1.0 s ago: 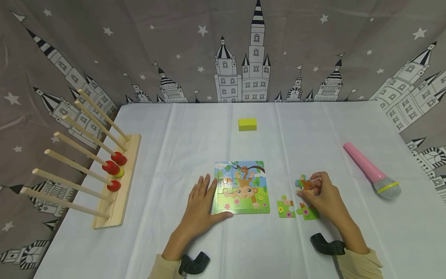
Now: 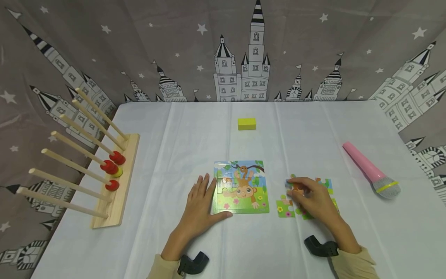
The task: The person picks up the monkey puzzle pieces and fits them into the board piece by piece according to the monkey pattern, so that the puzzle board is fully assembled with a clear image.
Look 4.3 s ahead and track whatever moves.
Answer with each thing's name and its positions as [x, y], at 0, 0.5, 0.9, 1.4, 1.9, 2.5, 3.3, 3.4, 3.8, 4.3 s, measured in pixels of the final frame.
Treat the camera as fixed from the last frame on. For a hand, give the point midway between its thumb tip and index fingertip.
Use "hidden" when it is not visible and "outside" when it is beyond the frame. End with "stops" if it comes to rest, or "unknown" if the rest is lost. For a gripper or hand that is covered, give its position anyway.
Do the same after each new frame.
puzzle piece with monkey's body and eye: [295, 184] [262, 183] [244, 182] [242, 180] stops
right hand: [280, 188] [252, 187] [232, 185] [227, 181] [228, 179] [228, 179] [228, 181] [228, 181] [228, 181] [237, 179]

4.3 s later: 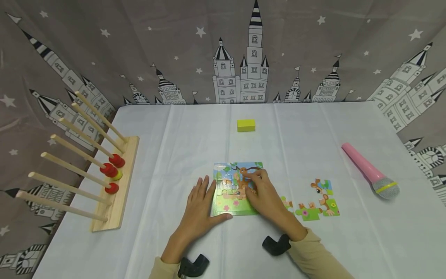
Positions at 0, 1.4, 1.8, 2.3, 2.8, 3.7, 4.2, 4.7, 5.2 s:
puzzle piece with blue sky and leaf: [323, 186] [323, 186] [323, 186] [322, 186] [322, 184] [322, 187] [302, 187] [262, 187] [255, 185]
right hand: [236, 180] [320, 183] [316, 186] [315, 187] [315, 184] [309, 184] [290, 185] [253, 187] [245, 184]

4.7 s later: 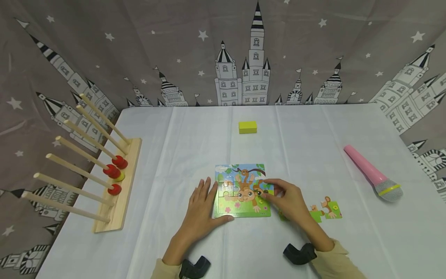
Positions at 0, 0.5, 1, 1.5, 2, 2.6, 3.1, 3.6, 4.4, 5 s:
right hand: [254, 189] [246, 186] [246, 186] [248, 186] [244, 198] [241, 203] [243, 202] [264, 197] [278, 200] [274, 208]

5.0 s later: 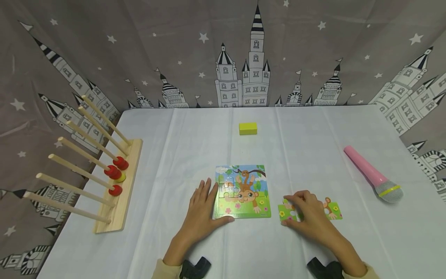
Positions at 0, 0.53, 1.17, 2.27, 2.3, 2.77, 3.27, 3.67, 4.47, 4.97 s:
green corner puzzle piece with yellow and pink flowers: [288, 212] [287, 211] [287, 212] [287, 212] [287, 212] [272, 205] [245, 197] [228, 199] [226, 206] [226, 206]
right hand: [274, 209] [275, 208] [272, 210] [272, 213] [272, 213] [262, 201] [235, 194] [220, 195] [216, 198] [216, 201]

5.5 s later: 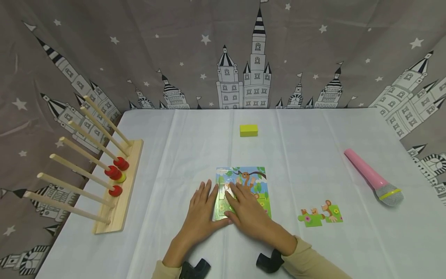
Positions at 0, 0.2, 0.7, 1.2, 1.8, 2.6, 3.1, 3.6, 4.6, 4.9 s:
right hand: [217, 202] [217, 202] [217, 202] [216, 203] [226, 204] [293, 206] [302, 209] [303, 216] stops

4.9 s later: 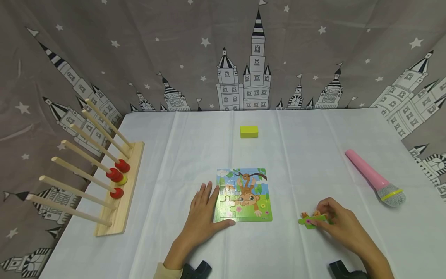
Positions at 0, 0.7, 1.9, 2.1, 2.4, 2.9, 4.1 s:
green edge puzzle piece with pink flower: [313, 220] [306, 220] [248, 205] [243, 208] stops
right hand: [305, 216] [294, 218] [237, 203] [233, 204] stops

